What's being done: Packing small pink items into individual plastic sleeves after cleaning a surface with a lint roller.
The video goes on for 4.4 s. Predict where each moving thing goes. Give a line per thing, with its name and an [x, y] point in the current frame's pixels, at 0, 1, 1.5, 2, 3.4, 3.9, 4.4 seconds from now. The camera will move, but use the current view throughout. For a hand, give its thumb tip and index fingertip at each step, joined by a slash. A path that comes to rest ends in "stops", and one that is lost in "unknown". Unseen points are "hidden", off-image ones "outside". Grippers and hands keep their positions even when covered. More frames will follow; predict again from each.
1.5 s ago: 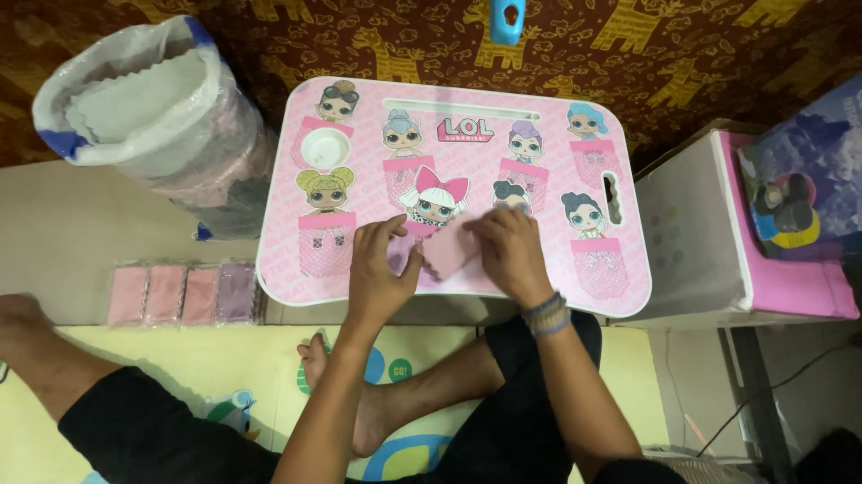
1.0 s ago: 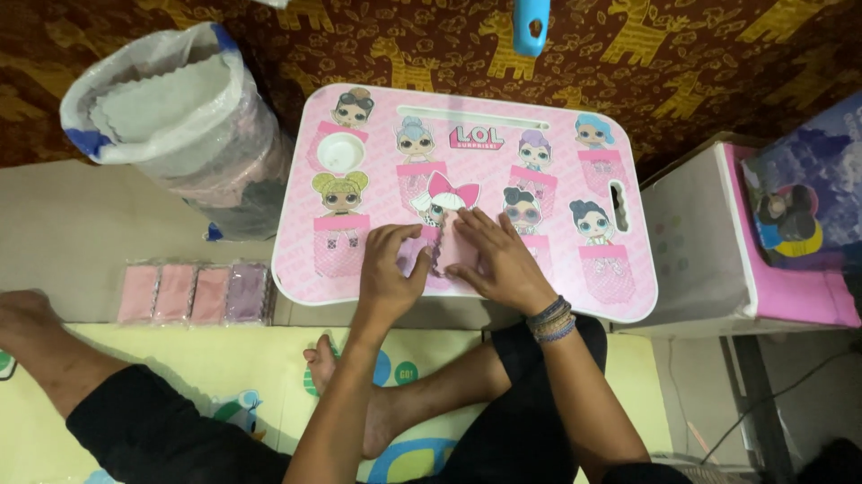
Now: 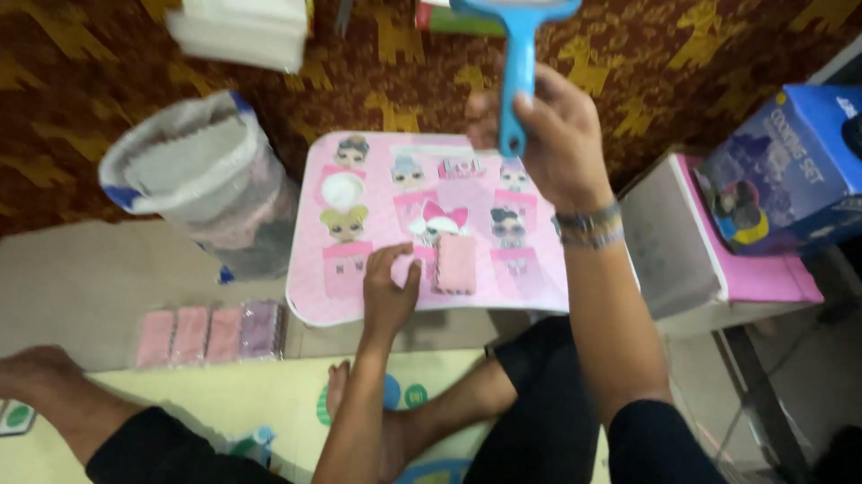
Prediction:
blue lint roller: [519, 40] [474, 238] [488, 238] [465, 235] [517, 243] [494, 282] [509, 306]
left hand: [413, 264]/[412, 249] [410, 260]/[403, 242] [410, 261]/[403, 242] [408, 261]/[401, 241] [434, 292]/[437, 252] [422, 280]/[429, 250] [419, 273]/[424, 249]
right hand: [516, 102]/[496, 71] [483, 262]/[473, 253] [522, 240]/[501, 236] [492, 234]/[476, 239] [544, 275]/[518, 263] [506, 319]/[495, 306] [535, 331]/[523, 326]

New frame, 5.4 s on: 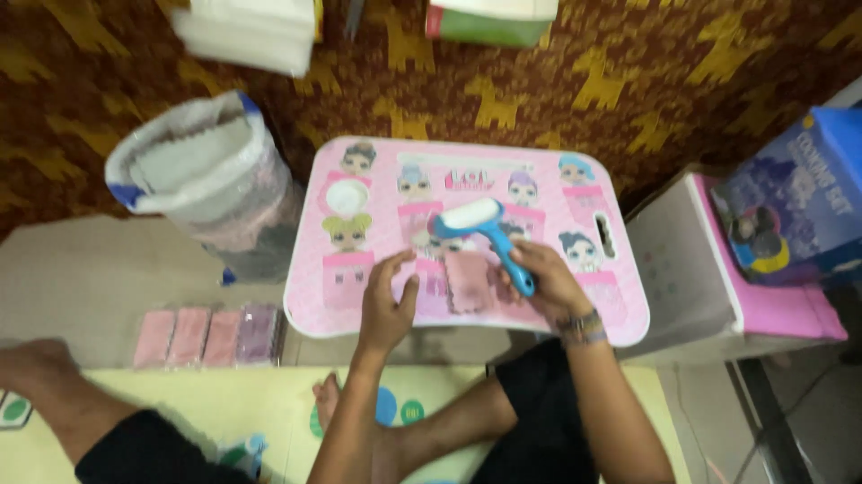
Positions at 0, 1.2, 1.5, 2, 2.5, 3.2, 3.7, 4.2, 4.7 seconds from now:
blue lint roller: [488, 230] outside [498, 22] [502, 30] stops
clear plastic sleeve: hidden hidden hidden hidden hidden [307, 119] [424, 272] [441, 265] [440, 268]
left hand: [414, 277]/[411, 254] [409, 278]/[408, 255] [410, 281]/[407, 256] [336, 221]/[332, 207] [224, 65]/[243, 45] [274, 125]/[266, 131] [387, 296]/[395, 301] [425, 266]/[400, 229] [418, 271]/[423, 273]
right hand: [510, 252]/[498, 249] [489, 50]/[488, 41] [499, 38]/[486, 56] [514, 258]/[498, 271] [477, 433]/[468, 432] [472, 431]/[464, 425] [460, 271]/[462, 227] [460, 263]/[472, 217] [510, 227]/[471, 216]

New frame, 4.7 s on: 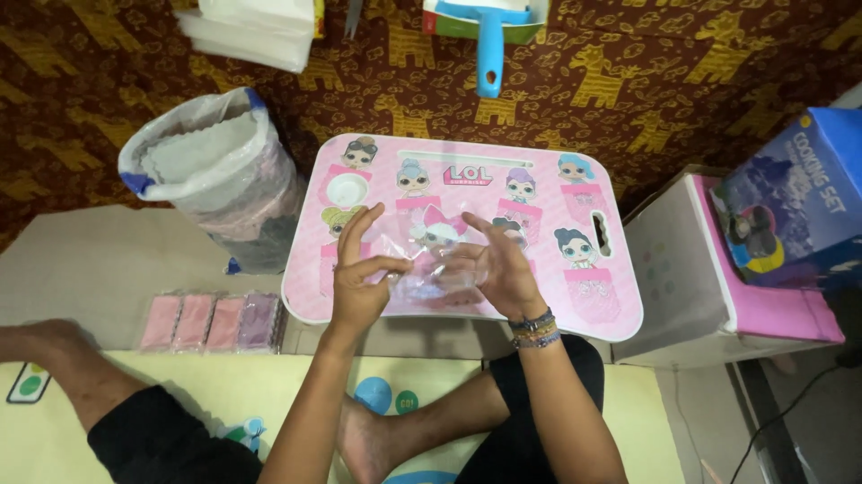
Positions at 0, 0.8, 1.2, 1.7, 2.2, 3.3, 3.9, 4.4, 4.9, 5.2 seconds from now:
folded pink cloth: [462, 277] [462, 277] [420, 291] [505, 229] [485, 202] [454, 230] [449, 228] [443, 230] [431, 230] [422, 227]
clear plastic sleeve: [431, 263] [424, 254] [410, 217] [427, 211] [437, 223] [435, 231] [428, 231] [426, 232] [422, 233] [419, 231]
left hand: [408, 265]/[412, 268] [393, 249]/[383, 223] [383, 232]/[370, 208] [392, 229]/[378, 202] [411, 236]/[397, 208] [402, 227]/[405, 209] [410, 231]/[409, 208] [412, 234]/[412, 211] [413, 236]/[412, 212] [419, 236]/[417, 218]
right hand: [500, 226]/[465, 215] [486, 236]/[494, 216] [417, 323]/[418, 279] [515, 219]/[515, 214] [495, 198]/[500, 191] [469, 226]/[468, 195] [460, 226]/[473, 198] [456, 223]/[468, 221] [444, 227]/[455, 219] [471, 209]/[447, 221]

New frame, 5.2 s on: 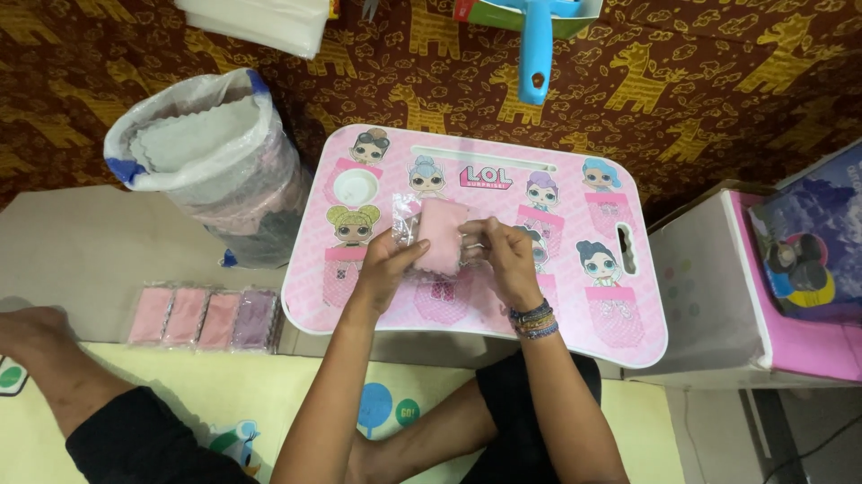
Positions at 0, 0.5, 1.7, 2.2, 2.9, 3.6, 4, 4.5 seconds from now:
folded pink cloth: [440, 237] [436, 240] [429, 240] [414, 230] [450, 288] [461, 281] [464, 275] [460, 273]
clear plastic sleeve: [434, 235] [441, 239] [435, 240] [418, 231] [450, 282] [461, 277] stops
left hand: [433, 242]/[431, 221] [441, 250]/[438, 223] [435, 238]/[435, 229] [416, 227]/[418, 216] [432, 264]/[430, 243] [432, 257]/[433, 243] [435, 255]/[437, 244] [428, 253]/[431, 236]
right hand: [491, 215]/[464, 225] [453, 249]/[460, 235] [455, 245]/[455, 225] [463, 255]/[468, 227] [490, 261]/[492, 254] [506, 254]/[506, 250] [496, 250]/[498, 241] [497, 250]/[497, 241]

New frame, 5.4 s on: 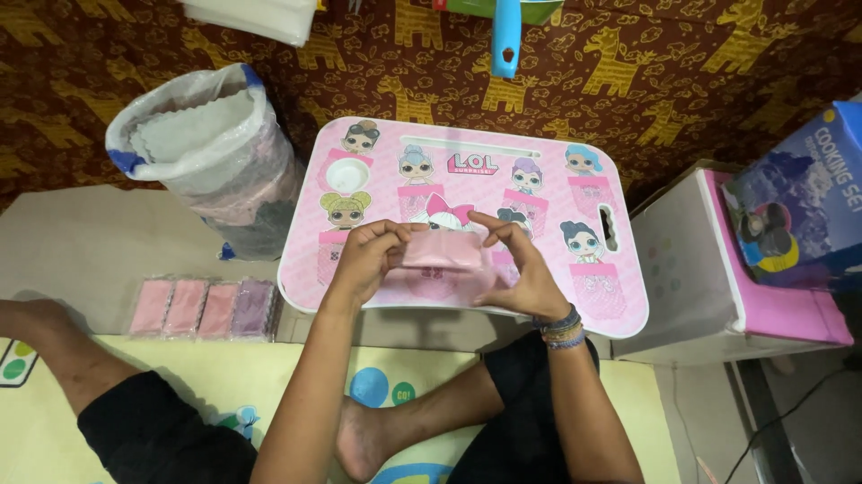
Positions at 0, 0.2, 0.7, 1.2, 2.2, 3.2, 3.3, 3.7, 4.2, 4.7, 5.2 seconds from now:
left hand: [406, 241]/[412, 238] [405, 243]/[410, 237] [423, 235]/[423, 224] [425, 236]/[421, 233] [445, 245]/[442, 217] [441, 246]/[437, 223] [441, 246]/[437, 223] [440, 247]/[436, 224] [439, 247]/[436, 223] [446, 248]/[442, 217] [446, 248]/[442, 217]
right hand: [469, 302]/[484, 247] [466, 263]/[466, 242] [471, 244]/[481, 206] [451, 246]/[453, 225] [452, 243]/[453, 229] [455, 244]/[456, 230] [455, 244]/[455, 231] [455, 245]/[456, 231] [455, 245]/[456, 231] [451, 249]/[457, 232] [453, 240]/[455, 226]

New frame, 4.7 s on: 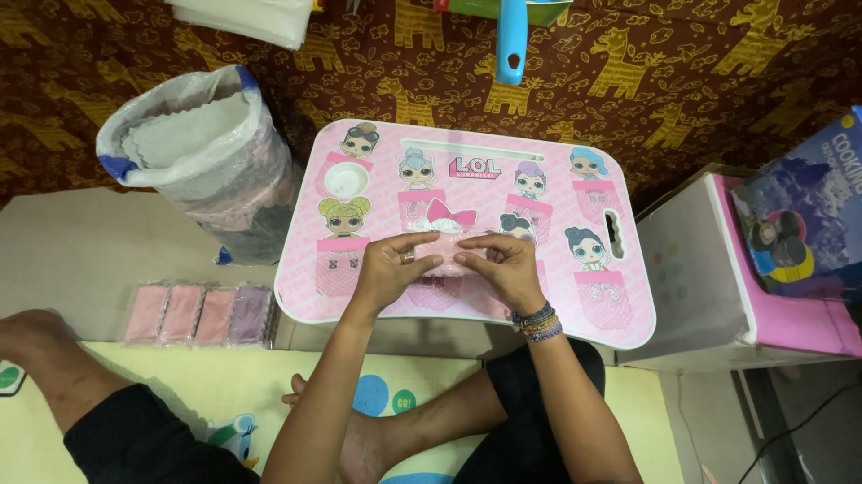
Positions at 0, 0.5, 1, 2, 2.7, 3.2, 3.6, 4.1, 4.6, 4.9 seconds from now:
folded pink cloth: [447, 254] [448, 255] [444, 251] [184, 249] [213, 310] [216, 310] [207, 309] stops
clear plastic sleeve: [447, 253] [448, 253] [444, 248] [184, 249] [213, 310] [216, 310] [207, 309] stops
grey scalloped cloth: [182, 130] [182, 130] [182, 130] [182, 130] [182, 130] [182, 130] [182, 130] [221, 130] [210, 126] [203, 125]
left hand: [445, 260]/[441, 228] [445, 260]/[441, 228] [424, 251]/[417, 212] [163, 272]/[148, 263] [206, 324]/[195, 320] [207, 328]/[199, 327] [129, 258]/[122, 245] [201, 188]/[194, 164] [169, 150]/[168, 155] [148, 141]/[166, 119]
right hand: [449, 261]/[455, 244] [452, 252]/[454, 238] [471, 241]/[468, 227] [476, 237]/[483, 212] [477, 234]/[478, 211] [475, 240]/[476, 215] [467, 240]/[471, 221] [461, 242]/[471, 223] [465, 248]/[471, 222] [466, 250]/[474, 226]

